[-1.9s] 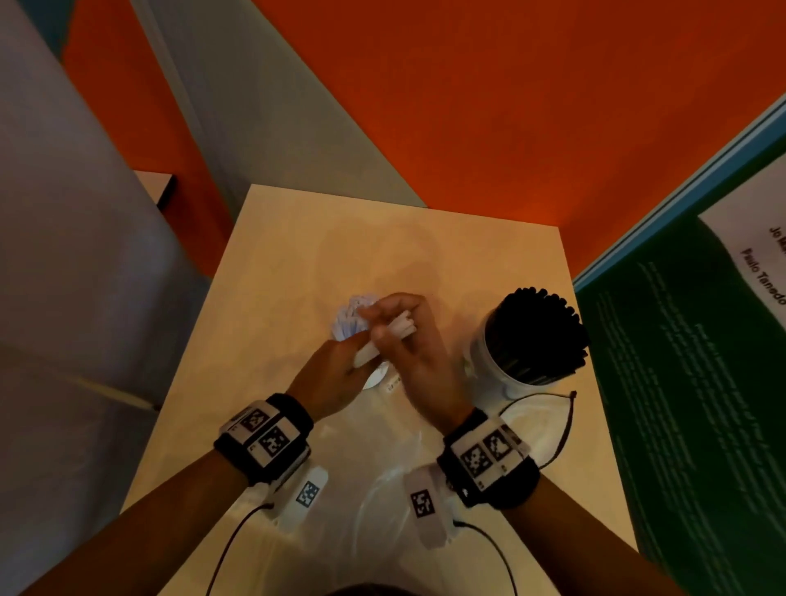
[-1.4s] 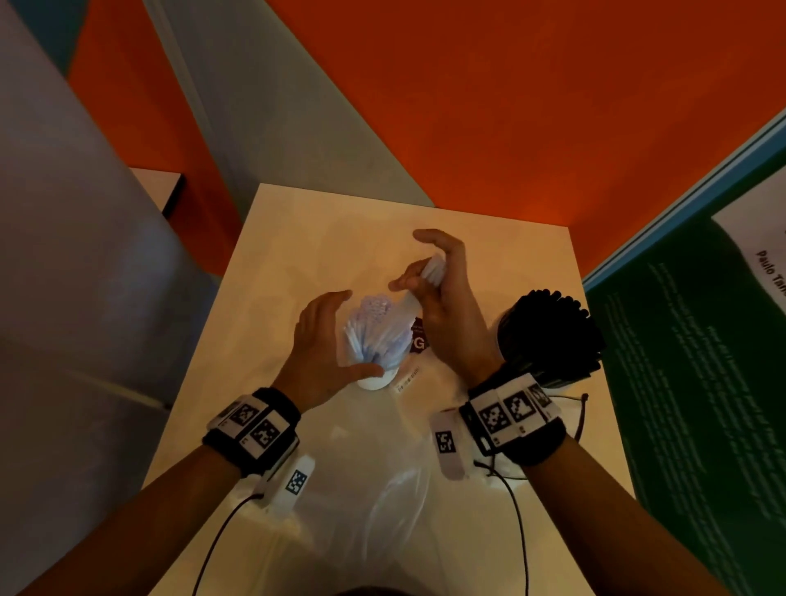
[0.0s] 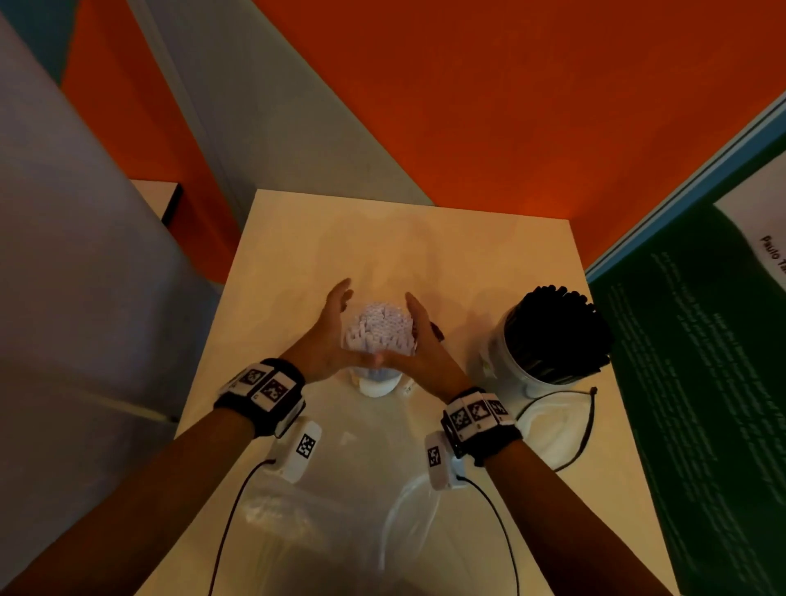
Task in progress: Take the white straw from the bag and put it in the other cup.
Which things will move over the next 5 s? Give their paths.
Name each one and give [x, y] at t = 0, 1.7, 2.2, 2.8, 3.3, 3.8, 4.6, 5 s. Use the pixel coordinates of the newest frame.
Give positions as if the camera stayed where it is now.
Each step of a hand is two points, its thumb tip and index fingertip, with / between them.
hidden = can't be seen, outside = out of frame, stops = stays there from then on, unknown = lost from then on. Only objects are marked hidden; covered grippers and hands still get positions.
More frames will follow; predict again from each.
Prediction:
clear plastic bag: [350, 498] [354, 527] [362, 514] [367, 495] stops
bunch of white straws: hidden hidden hidden [456, 397] [375, 318] [390, 303] [368, 340] hidden
left hand: [380, 360]/[350, 282] [386, 470]/[386, 465] [393, 461]/[388, 454] [466, 448]/[459, 371] [375, 344]/[375, 365] [396, 333]/[408, 342] [368, 376]/[340, 305] [387, 446]/[348, 437]

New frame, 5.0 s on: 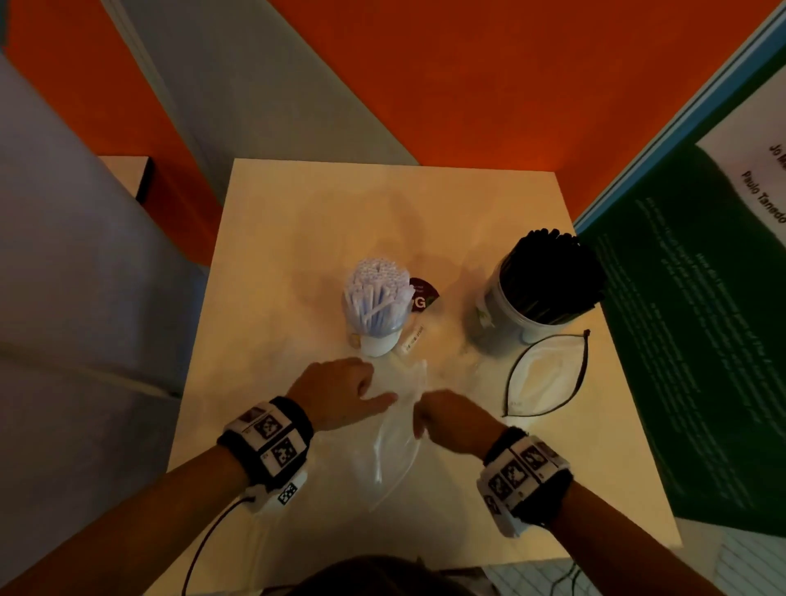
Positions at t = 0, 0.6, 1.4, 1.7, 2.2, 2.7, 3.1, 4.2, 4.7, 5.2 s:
cup of white straws: [378, 307] [378, 307] [378, 307] [378, 307] [371, 303] [379, 261] [403, 255] stops
clear plastic bag: [375, 442] [353, 458] [366, 436] [373, 430] [389, 427] [352, 333] [352, 333] [296, 371] [287, 388] [290, 406]
left hand: [393, 396]/[354, 392] [380, 403]/[364, 406] [372, 391]/[357, 393] [378, 388]/[364, 390] [389, 409]/[386, 399] [346, 403]/[348, 389] [329, 406]/[352, 359] [314, 450]/[314, 430] [298, 465]/[307, 435] [311, 464]/[307, 435]
right hand: [430, 419]/[416, 429] [376, 440]/[376, 436] [415, 255]/[416, 260] [351, 319]/[358, 263] [360, 332]/[374, 244] [380, 284]/[385, 219] [374, 391]/[346, 374] [346, 422]/[330, 415] [342, 433]/[331, 428] [361, 430]/[341, 413]

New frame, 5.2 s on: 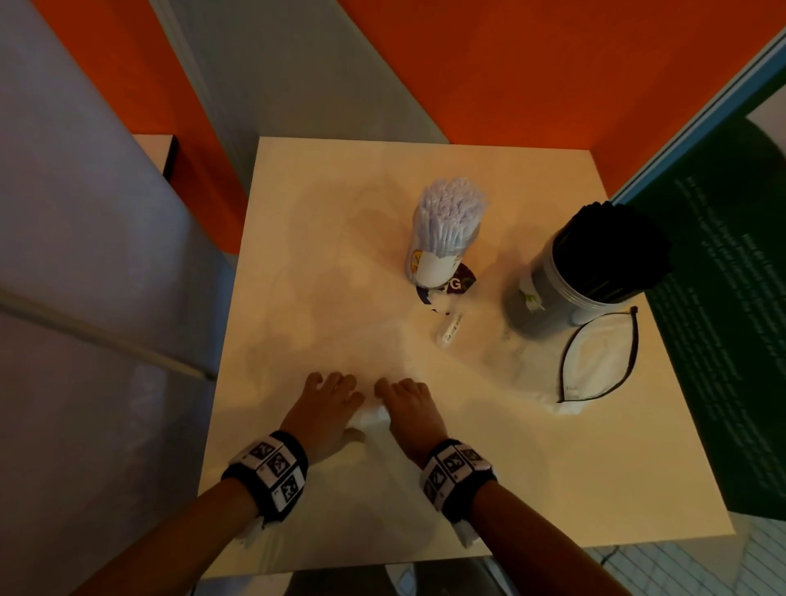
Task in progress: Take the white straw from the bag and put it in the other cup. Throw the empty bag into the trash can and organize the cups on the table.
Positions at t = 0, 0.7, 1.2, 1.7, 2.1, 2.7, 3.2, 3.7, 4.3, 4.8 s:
cup of black straws: [589, 268] [589, 268] [589, 268] [589, 268] [589, 268] [589, 268] [603, 237] [618, 216] stops
clear plastic bag: [366, 375] [383, 405] [399, 397] [411, 387] [434, 379] [646, 287] [699, 253] [671, 274] hidden hidden
frosted bag with black zipper: [555, 356] [555, 356] [555, 356] [555, 356] [555, 356] [555, 356] [511, 335] [492, 351] [475, 337] [468, 352]
left hand: [350, 447]/[343, 417] [336, 437]/[348, 408] [343, 401]/[359, 390] [351, 401]/[357, 397] [362, 435]/[370, 406] [460, 352]/[473, 308] [478, 363]/[460, 335] [435, 396]/[459, 349] [460, 382]/[472, 365] [453, 450]/[470, 424]
right hand: [399, 412]/[379, 395] [393, 411]/[390, 394] [406, 430]/[393, 405] [411, 395]/[392, 389] [404, 395]/[399, 380] [494, 332]/[538, 288] [577, 286]/[612, 265] [520, 324]/[530, 291] [492, 411]/[470, 394] [465, 431]/[465, 404]

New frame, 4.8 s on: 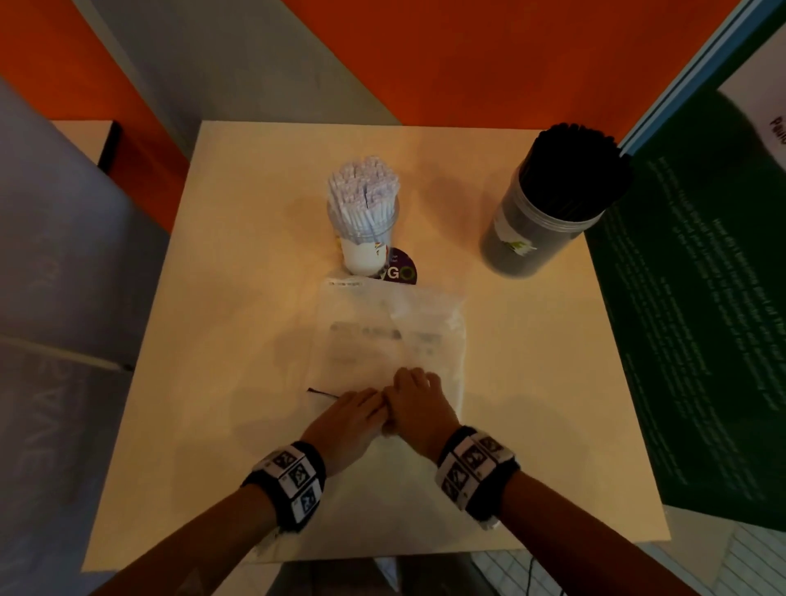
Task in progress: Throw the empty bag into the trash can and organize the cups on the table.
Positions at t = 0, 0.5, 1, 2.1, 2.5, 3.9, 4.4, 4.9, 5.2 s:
frosted bag with black zipper: [389, 344] [382, 356] [367, 365] [363, 407] [398, 408] hidden [601, 479] hidden hidden
left hand: [370, 445]/[391, 419] [359, 459]/[365, 415] [367, 436]/[366, 404] [323, 445]/[336, 413] [395, 390]/[413, 373] unknown
right hand: [385, 426]/[391, 397] [387, 407]/[381, 405] [383, 412]/[374, 399] [358, 415]/[359, 424] [411, 414]/[420, 395] unknown

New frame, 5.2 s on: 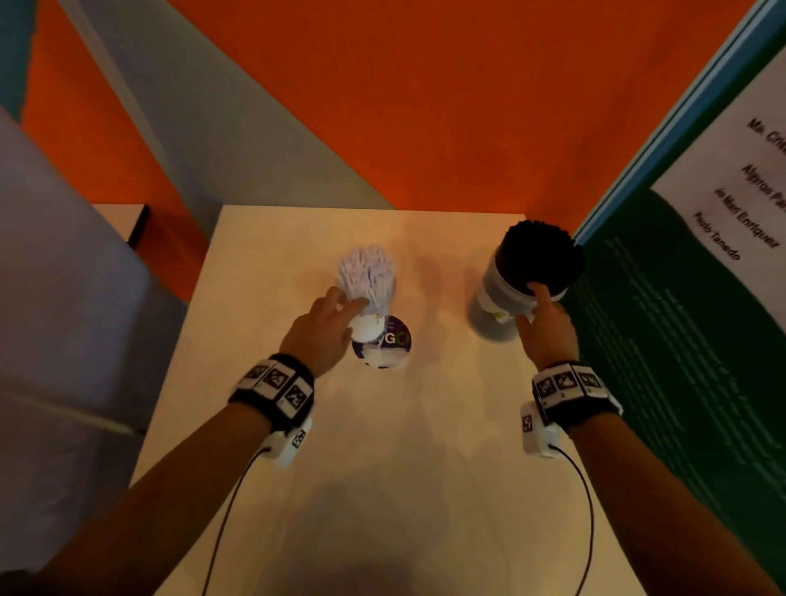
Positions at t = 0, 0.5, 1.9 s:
cup of white straws: [367, 292] [346, 297] [355, 265]
cup of black straws: [524, 278] [456, 287] [423, 253]
left hand: [345, 332]/[361, 303] [336, 317]/[332, 312] [346, 296]/[349, 282]
right hand: [519, 316]/[529, 286] [453, 320]/[457, 319] [437, 299]/[445, 276]

